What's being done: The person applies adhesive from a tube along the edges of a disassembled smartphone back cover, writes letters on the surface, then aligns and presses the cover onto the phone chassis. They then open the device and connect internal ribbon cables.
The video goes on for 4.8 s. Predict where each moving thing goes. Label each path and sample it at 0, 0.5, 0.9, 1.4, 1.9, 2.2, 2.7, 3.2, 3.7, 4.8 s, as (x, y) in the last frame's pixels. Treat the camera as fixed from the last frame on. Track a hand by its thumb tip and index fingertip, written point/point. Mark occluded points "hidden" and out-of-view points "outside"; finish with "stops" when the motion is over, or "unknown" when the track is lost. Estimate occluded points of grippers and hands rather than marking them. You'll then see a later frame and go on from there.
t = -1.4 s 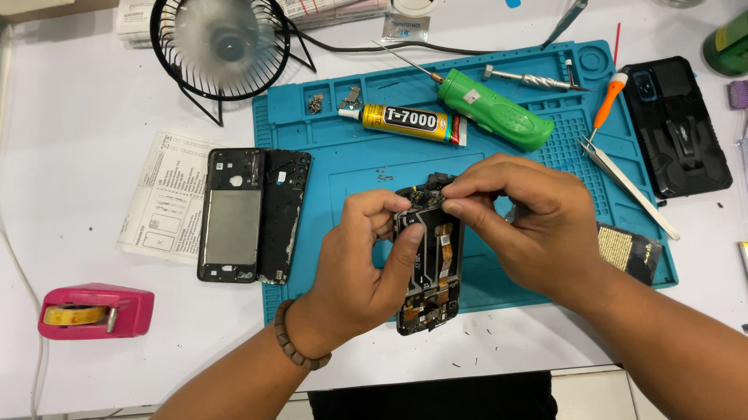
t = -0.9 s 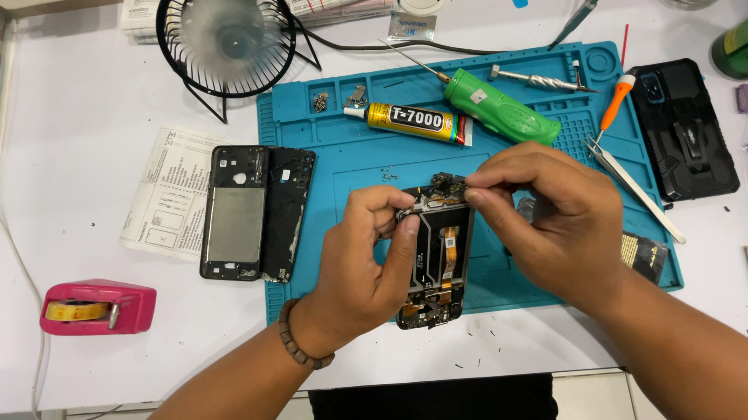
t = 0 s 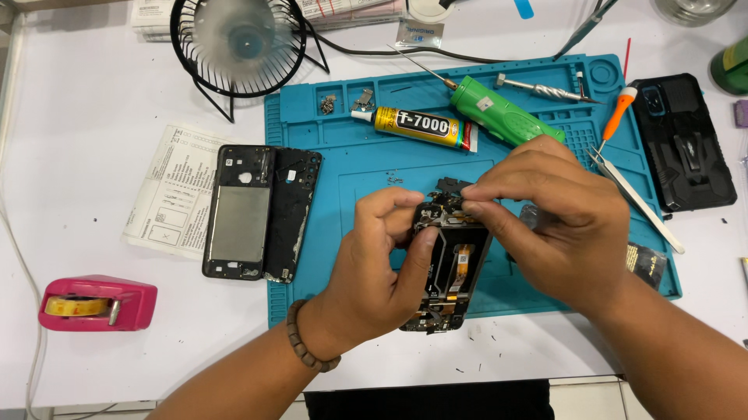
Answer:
small black circuit board: (446, 207) (437, 211) (437, 211) (437, 210) (436, 210) (434, 210) (433, 209) (431, 209) (431, 210) (430, 216)
left hand: (429, 242)/(419, 205) (428, 239)/(418, 196) (431, 238)/(433, 202) (424, 235)/(431, 203) (424, 235)/(428, 204) (422, 231)/(429, 206) (427, 232)/(429, 205) (423, 228)/(425, 207) stops
right hand: (467, 209)/(469, 203) (460, 216)/(464, 212) (461, 211)/(462, 207) (462, 214)/(462, 205) (469, 206)/(457, 204) (456, 216)/(457, 203) (461, 222)/(454, 205) (466, 215)/(444, 208) (459, 221)/(451, 210) (449, 228)/(455, 213)

